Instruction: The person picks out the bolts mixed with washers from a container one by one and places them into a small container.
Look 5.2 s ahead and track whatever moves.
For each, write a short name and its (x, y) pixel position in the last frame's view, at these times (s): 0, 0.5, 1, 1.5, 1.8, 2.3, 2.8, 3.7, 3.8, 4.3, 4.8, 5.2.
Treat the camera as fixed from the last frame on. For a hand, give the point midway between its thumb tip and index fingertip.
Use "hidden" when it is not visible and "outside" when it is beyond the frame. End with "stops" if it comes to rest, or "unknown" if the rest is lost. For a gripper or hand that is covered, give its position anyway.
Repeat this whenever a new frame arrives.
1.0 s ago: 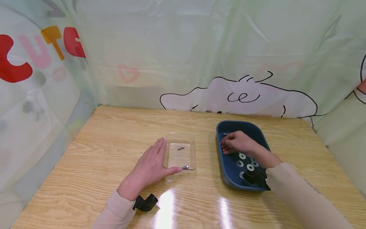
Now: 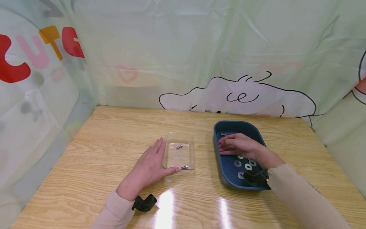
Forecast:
silver bolt: hidden hidden hidden hidden hidden (220, 144) (223, 143) (219, 137) (218, 138) (210, 139) (202, 143) (197, 145)
right hand: (228, 143) (227, 142) (226, 142) (225, 142) (225, 143) (228, 139) (230, 138) (224, 133) (223, 133) (216, 134) (207, 138) (202, 140)

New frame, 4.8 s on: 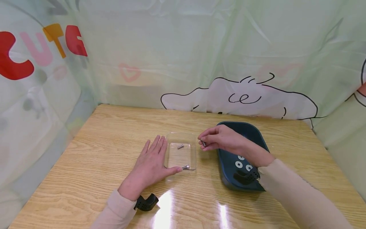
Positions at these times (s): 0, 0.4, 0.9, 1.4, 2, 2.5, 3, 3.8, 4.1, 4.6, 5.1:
silver bolt: (204, 144) (199, 145) (189, 146) (183, 149) (174, 153) (171, 157) (170, 159) (182, 164) stops
right hand: (209, 139) (204, 141) (194, 141) (187, 144) (180, 149) (178, 151) (178, 152) (188, 141) (194, 138) (205, 133) (220, 127)

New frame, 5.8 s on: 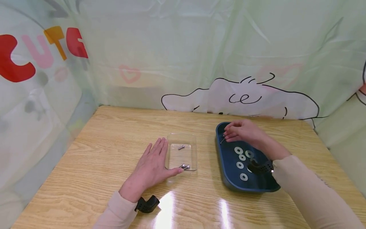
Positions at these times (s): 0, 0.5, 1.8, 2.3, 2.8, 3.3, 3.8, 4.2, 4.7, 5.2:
right hand: (234, 129) (234, 135) (229, 136) (228, 139) (227, 140) (227, 141) (227, 141) (229, 140) (229, 140) (231, 135)

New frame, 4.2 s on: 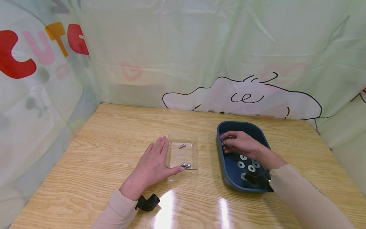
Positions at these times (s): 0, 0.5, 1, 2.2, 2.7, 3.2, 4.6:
thin silver bolt: (222, 141) (225, 140) (229, 138) (216, 140) (209, 144) (199, 147) (179, 152)
right hand: (230, 140) (230, 139) (233, 134) (218, 134) (210, 138) (201, 141) (186, 150)

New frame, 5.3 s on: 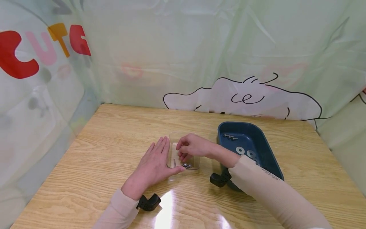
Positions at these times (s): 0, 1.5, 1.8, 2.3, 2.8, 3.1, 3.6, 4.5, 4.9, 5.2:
silver bolt: (234, 139) (234, 139) (234, 139) (234, 139) (234, 139) (234, 139) (234, 139) (227, 144) (224, 146) hidden
right hand: (187, 151) (218, 129) (227, 124) (237, 123) (244, 128) (246, 129) (246, 132) (239, 138) (235, 140) (233, 140)

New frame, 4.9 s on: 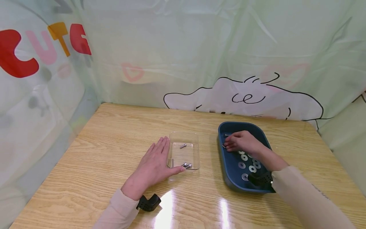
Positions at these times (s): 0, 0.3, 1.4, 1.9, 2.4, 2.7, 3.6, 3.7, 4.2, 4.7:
silver bolt: (225, 146) hidden hidden hidden hidden hidden (223, 137) (223, 136) (215, 138) (207, 141)
right hand: (235, 140) (234, 141) (234, 141) (232, 143) (229, 143) (230, 143) (230, 134) (229, 134) (222, 135) (214, 137)

